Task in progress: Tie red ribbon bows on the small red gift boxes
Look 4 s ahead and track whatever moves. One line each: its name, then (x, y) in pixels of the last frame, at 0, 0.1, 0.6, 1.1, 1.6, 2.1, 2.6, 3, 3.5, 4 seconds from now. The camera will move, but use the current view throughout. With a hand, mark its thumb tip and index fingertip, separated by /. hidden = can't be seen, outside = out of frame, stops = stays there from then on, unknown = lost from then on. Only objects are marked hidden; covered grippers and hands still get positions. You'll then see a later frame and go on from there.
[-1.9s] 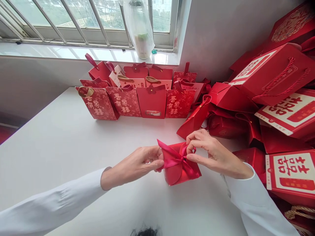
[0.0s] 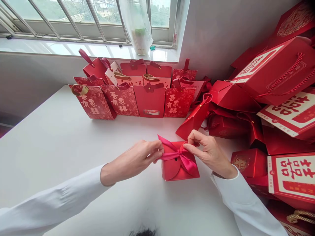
small plain red gift box with ribbon bow: (180, 161) (180, 160) (180, 159) (186, 162) (186, 157) (184, 157) (182, 158) (183, 157) (180, 165) (180, 171)
left hand: (163, 151)/(152, 158) (162, 152)/(153, 159) (164, 153)/(156, 161) (182, 158)/(188, 158) (189, 161)/(196, 161) (182, 170)/(190, 171) (178, 168)/(180, 173) (179, 170)/(182, 175) (182, 142)/(178, 133) (186, 139)/(180, 135)
right hand: (186, 144)/(193, 149) (186, 143)/(193, 148) (186, 141)/(195, 146) (184, 141)/(187, 143) (185, 142)/(186, 142) (184, 144)/(185, 143) (182, 143)/(183, 142) (182, 142)/(182, 142) (200, 143)/(194, 143) (200, 163)/(195, 158)

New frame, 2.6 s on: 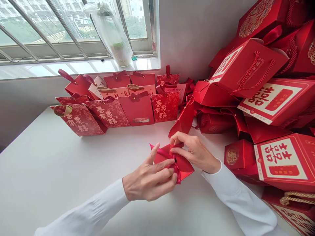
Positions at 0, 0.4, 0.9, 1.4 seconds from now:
small plain red gift box with ribbon bow: (174, 163) (175, 163) (173, 171) (172, 177)
left hand: (172, 175)/(174, 179) (173, 176)/(176, 181) (170, 147)/(167, 138) (175, 144)/(169, 141)
right hand: (172, 148)/(173, 147) (172, 147)/(172, 147) (189, 145)/(184, 146) (192, 165)/(188, 160)

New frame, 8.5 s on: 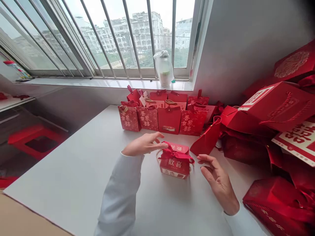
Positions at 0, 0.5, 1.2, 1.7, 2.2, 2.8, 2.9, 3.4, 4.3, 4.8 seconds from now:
left hand: (171, 145)/(165, 140) (178, 149)/(171, 150) (168, 147)/(170, 151) (168, 143)/(177, 145) (169, 140)/(177, 146) (173, 138)/(176, 142) (174, 140)/(175, 142) (168, 157)/(165, 161) (166, 166)/(162, 173) (174, 167)/(164, 173)
right hand: (201, 166)/(199, 157) (194, 161)/(186, 162) (187, 178)/(181, 182) (185, 181)/(182, 186) (191, 161)/(191, 162) (196, 155)/(191, 152) (195, 156)/(190, 151) (179, 156)/(177, 155) (179, 156)/(181, 157) (190, 155)/(189, 157)

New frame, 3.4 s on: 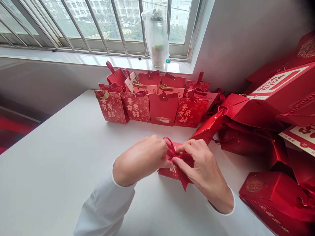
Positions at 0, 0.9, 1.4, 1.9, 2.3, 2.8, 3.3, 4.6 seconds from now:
left hand: (164, 159)/(160, 166) (162, 173)/(155, 181) (171, 174)/(159, 184) (168, 171)/(158, 178) (166, 170)/(157, 177) (166, 170)/(156, 175) (162, 173)/(153, 177) (161, 177)/(155, 181)
right hand: (176, 157)/(174, 155) (177, 157)/(179, 157) (192, 156)/(189, 157) (194, 150)/(197, 152) (187, 163)/(186, 162) (199, 148)/(188, 145) (198, 147)/(192, 147) (195, 146)/(196, 153)

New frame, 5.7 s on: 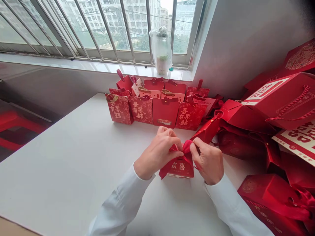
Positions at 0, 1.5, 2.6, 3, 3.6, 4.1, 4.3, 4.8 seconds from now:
small red gift box with gold characters and ribbon bow: (179, 163) (176, 163) (175, 163) (175, 163) (175, 163) (170, 163) (162, 162) (154, 161)
left hand: (184, 152)/(180, 154) (170, 155)/(174, 149) (169, 149)/(166, 145) (168, 147)/(165, 144) (172, 144)/(168, 143) (169, 137)/(166, 139) (160, 140)/(161, 138) (145, 154)/(146, 149)
right hand: (194, 143)/(194, 152) (195, 149)/(193, 142) (200, 173)/(190, 177) (190, 171)/(198, 187) (187, 173)/(190, 195) (181, 167)/(186, 189) (171, 168)/(180, 187) (165, 165)/(171, 171)

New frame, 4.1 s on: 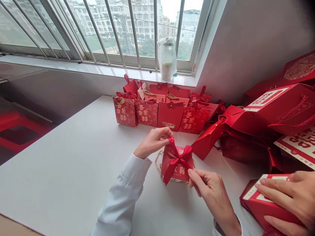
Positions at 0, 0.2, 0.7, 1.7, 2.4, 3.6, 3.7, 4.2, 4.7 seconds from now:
small red gift box with gold characters and ribbon bow: (177, 165) (170, 163) (162, 163) (162, 161) (163, 160) (161, 161) (161, 161) (160, 160) (164, 161)
left hand: (176, 140)/(173, 141) (167, 142)/(168, 140) (154, 155)/(154, 151) (156, 147)/(153, 145) (156, 140)/(150, 140) (154, 141)/(157, 142) (154, 141)/(157, 142) (154, 140)/(156, 142) (155, 145)/(160, 145)
right hand: (188, 169)/(193, 190) (179, 169)/(187, 188) (173, 167)/(178, 173) (174, 152)/(178, 161) (173, 155)/(176, 166) (168, 155)/(164, 153) (166, 154)/(162, 153) (164, 153)/(162, 156) (172, 141)/(174, 139)

